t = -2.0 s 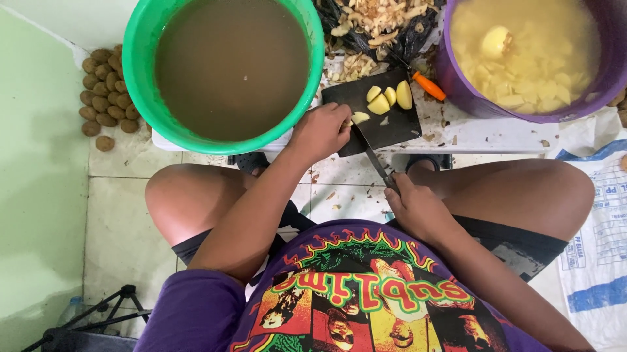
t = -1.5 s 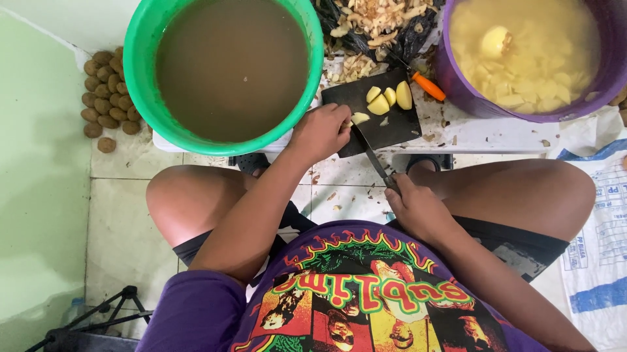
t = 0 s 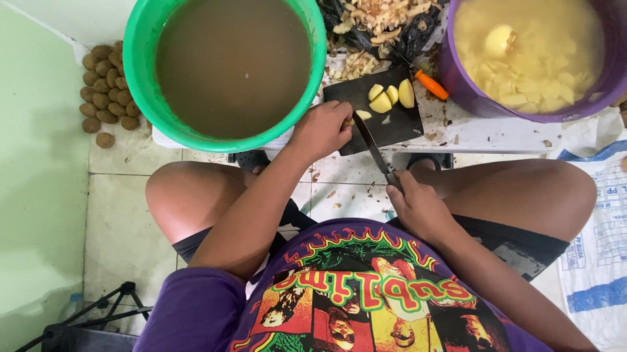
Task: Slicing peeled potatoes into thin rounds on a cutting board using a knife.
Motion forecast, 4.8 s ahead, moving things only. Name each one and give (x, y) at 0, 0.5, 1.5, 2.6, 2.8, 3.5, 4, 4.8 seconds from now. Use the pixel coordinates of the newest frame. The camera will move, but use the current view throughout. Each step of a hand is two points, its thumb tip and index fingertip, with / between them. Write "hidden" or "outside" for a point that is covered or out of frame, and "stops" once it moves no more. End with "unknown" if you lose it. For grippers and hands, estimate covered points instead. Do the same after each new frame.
kitchen knife with dark handle: (376, 154) (376, 159) (375, 155) (369, 138) (373, 138) (369, 143) (372, 147) (372, 142)
right hand: (390, 187)/(394, 177) (387, 189)/(393, 179) (390, 188)/(394, 179) (379, 170)/(385, 159) (380, 167)/(386, 158) (378, 170)/(382, 163) (381, 177)/(388, 171) (381, 174)/(388, 167)

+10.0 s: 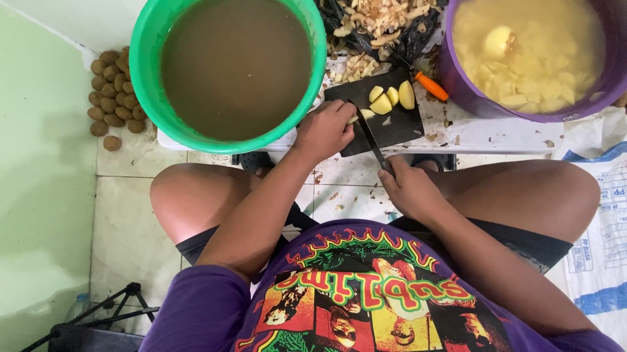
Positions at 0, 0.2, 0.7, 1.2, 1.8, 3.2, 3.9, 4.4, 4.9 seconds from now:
left hand: (350, 126)/(348, 119) (344, 119)/(344, 115) (352, 129)/(349, 123) (350, 126)/(345, 125) (350, 121)/(349, 119) (350, 122)/(354, 112) (351, 123)/(356, 108) (350, 122)/(351, 105) (351, 122)/(348, 118)

